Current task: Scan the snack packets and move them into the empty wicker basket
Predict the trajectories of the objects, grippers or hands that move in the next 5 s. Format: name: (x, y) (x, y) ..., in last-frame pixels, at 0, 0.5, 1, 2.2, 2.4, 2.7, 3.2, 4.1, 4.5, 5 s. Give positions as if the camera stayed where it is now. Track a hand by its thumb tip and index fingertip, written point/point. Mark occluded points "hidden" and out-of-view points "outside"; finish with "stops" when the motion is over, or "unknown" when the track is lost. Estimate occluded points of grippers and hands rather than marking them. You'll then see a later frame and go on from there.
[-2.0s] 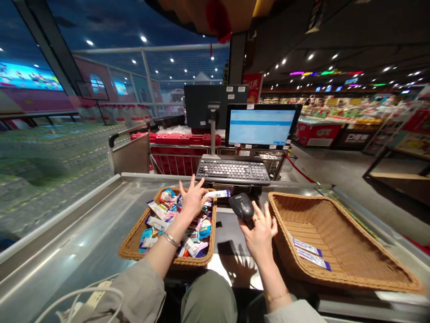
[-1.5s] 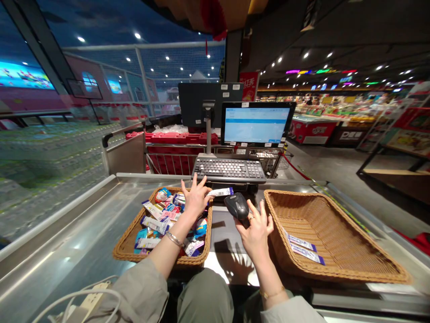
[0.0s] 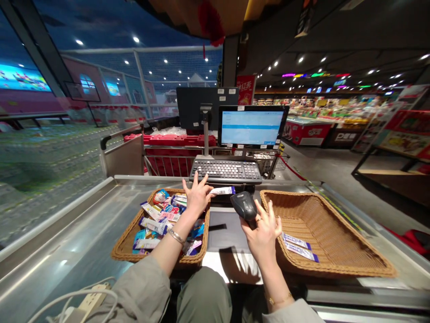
black barcode scanner: (245, 206) (280, 208) (322, 216) (304, 209) (282, 203) (259, 200) (241, 200) (237, 202) (239, 202) (234, 201)
white and purple snack packet: (224, 190) (240, 195) (263, 203) (289, 237) stops
white and purple snack packet: (153, 226) (153, 226) (153, 226) (153, 226) (153, 226) (153, 226) (156, 225) (161, 223) (168, 209) (185, 199)
left hand: (213, 193)/(213, 192) (228, 195)/(228, 193) (253, 200)/(254, 198) (245, 209)/(249, 198) (227, 205)/(230, 194) (197, 205)/(201, 195) (159, 217)/(162, 206) (150, 227)/(156, 220) (161, 216)/(163, 208) (176, 206)/(177, 200)
right hand: (244, 218)/(246, 213) (276, 217)/(279, 214) (314, 225)/(317, 226) (298, 219)/(301, 217) (278, 214)/(280, 213) (256, 210)/(260, 206) (237, 210)/(241, 208) (234, 212)/(238, 209) (236, 212)/(240, 208) (233, 212)/(235, 210)

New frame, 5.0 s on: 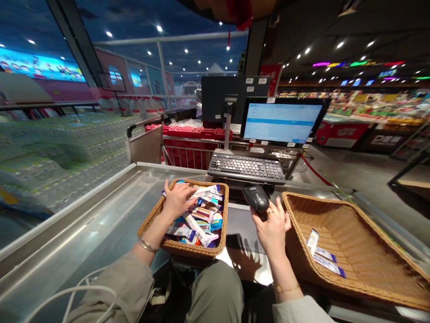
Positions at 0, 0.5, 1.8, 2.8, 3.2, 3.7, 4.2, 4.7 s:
black barcode scanner: (257, 199) (237, 201) (240, 202) (256, 203) (288, 204) (342, 217) (381, 233) (346, 215)
white and purple snack packet: (205, 191) (217, 188) (226, 185) (239, 186) (262, 191) (298, 207) (335, 227) (335, 241)
left hand: (195, 196)/(196, 191) (207, 193)/(208, 188) (216, 190)/(218, 185) (227, 190)/(231, 185) (251, 194)/(254, 187) (286, 202)/(287, 199) (306, 211)/(327, 209) (278, 212)/(288, 202)
right hand: (255, 210)/(256, 208) (237, 211)/(239, 207) (241, 214)/(242, 206) (257, 214)/(258, 208) (285, 215)/(287, 209) (334, 224)/(333, 227) (370, 238)/(371, 241) (337, 222)/(338, 226)

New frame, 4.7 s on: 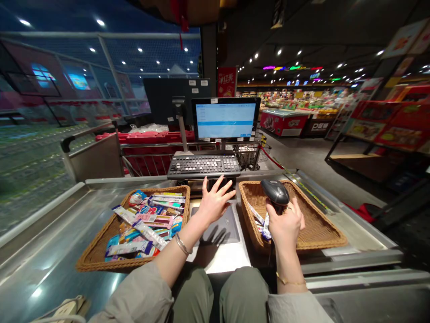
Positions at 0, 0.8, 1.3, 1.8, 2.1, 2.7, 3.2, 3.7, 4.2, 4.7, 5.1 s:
black barcode scanner: (275, 194) (223, 192) (215, 195) (214, 194) (215, 195) (214, 195) (215, 197) (212, 200) (210, 201) (211, 201) (230, 194)
white and purple snack packet: (274, 216) (277, 235) stops
pink and dark red snack packet: (155, 219) (155, 219) (155, 219) (154, 221) (159, 215) (167, 198) (185, 194) (195, 193) (198, 192) (199, 190) (207, 190)
left hand: (230, 203)/(237, 192) (159, 211)/(163, 202) (149, 231)/(152, 212) (152, 227)/(156, 213) (155, 221)/(156, 213) (162, 205)/(163, 196) (182, 199)/(181, 190) (193, 198)/(192, 189) (196, 197)/(195, 188) (196, 196)/(195, 187) (201, 196)/(200, 187)
right hand: (268, 201)/(272, 203) (219, 203)/(223, 201) (212, 203)/(216, 203) (211, 204)/(216, 203) (211, 204)/(216, 203) (213, 205)/(217, 203) (214, 207)/(218, 205) (214, 211)/(216, 209) (212, 212)/(214, 208) (214, 212)/(214, 208) (229, 204)/(232, 198)

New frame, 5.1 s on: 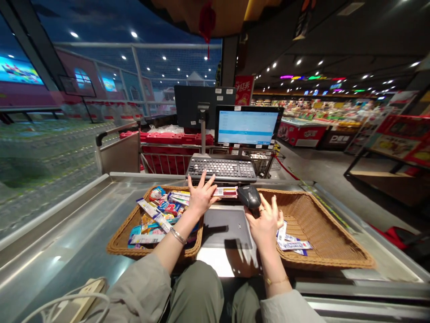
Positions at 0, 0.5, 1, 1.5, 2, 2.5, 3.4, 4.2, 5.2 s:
black barcode scanner: (249, 198) (279, 200) (303, 205) (316, 207) (305, 204) (268, 190) (233, 193) (227, 195) (233, 196)
pink and dark red snack packet: (226, 192) (248, 196) (268, 202) (287, 240) stops
left hand: (219, 197)/(219, 188) (240, 199)/(241, 189) (260, 202)/(261, 195) (278, 208)/(290, 200) (266, 207)/(269, 191) (232, 204)/(232, 188) (175, 198)/(176, 193) (162, 216)/(168, 203) (164, 207)/(167, 203)
right hand: (248, 208)/(251, 202) (276, 209)/(277, 209) (298, 213)/(299, 213) (311, 216)/(313, 216) (299, 212)/(302, 212) (264, 199)/(266, 200) (231, 201)/(234, 201) (224, 202)/(228, 202) (231, 203)/(234, 204)

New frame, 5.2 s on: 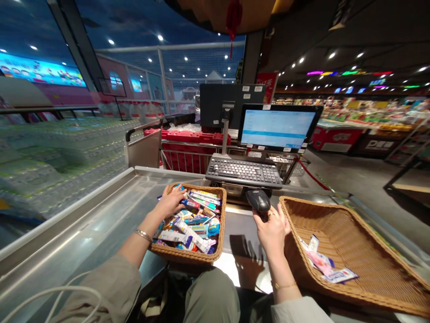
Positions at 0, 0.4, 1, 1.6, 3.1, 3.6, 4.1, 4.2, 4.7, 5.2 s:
black barcode scanner: (258, 202) (260, 203) (261, 203) (258, 204) (266, 202) (301, 202) (344, 209) (350, 212) (375, 218) (342, 202)
blue and red snack packet: (191, 204) (203, 204) (225, 193) (234, 191) (241, 189) (259, 192) (289, 200) (295, 204) (321, 224) (300, 233)
left hand: (184, 205)/(187, 201) (193, 200)/(196, 198) (219, 195)/(221, 189) (230, 193)/(231, 188) (236, 192)/(238, 186) (253, 193)/(255, 188) (285, 201)/(287, 196) (292, 204)/(294, 199) (306, 219)/(323, 213) (290, 211)/(290, 197)
right hand: (256, 210)/(258, 210) (257, 211)/(259, 211) (260, 214)/(262, 211) (258, 216)/(259, 214) (265, 212)/(266, 209) (297, 211)/(297, 212) (337, 215)/(336, 218) (343, 217)/(342, 220) (365, 225)/(367, 229) (336, 210)/(338, 212)

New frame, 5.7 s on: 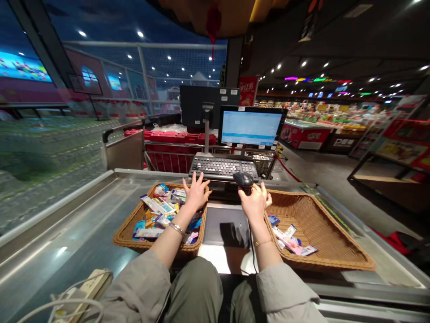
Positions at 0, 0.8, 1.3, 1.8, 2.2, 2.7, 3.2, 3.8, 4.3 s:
black barcode scanner: (243, 181) (222, 190) (223, 191) (224, 192) (222, 192) (221, 192) (222, 192) (222, 192) (228, 190)
slim white snack packet with blue end: (192, 196) (192, 196) (193, 197) (193, 198) (195, 188) (206, 181) (211, 180) stops
left hand: (210, 190)/(210, 182) (190, 197)/(186, 197) (189, 201)/(185, 199) (188, 201)/(185, 197) (187, 188)/(187, 186) (197, 184)/(198, 181) (202, 184)/(202, 181) (203, 184)/(203, 180) (206, 183)/(205, 180)
right hand: (243, 188)/(243, 189) (222, 197)/(223, 198) (223, 199)/(224, 199) (224, 199)/(225, 199) (223, 200)/(223, 198) (222, 200)/(222, 199) (224, 200)/(224, 198) (224, 201)/(224, 198) (229, 198)/(230, 197)

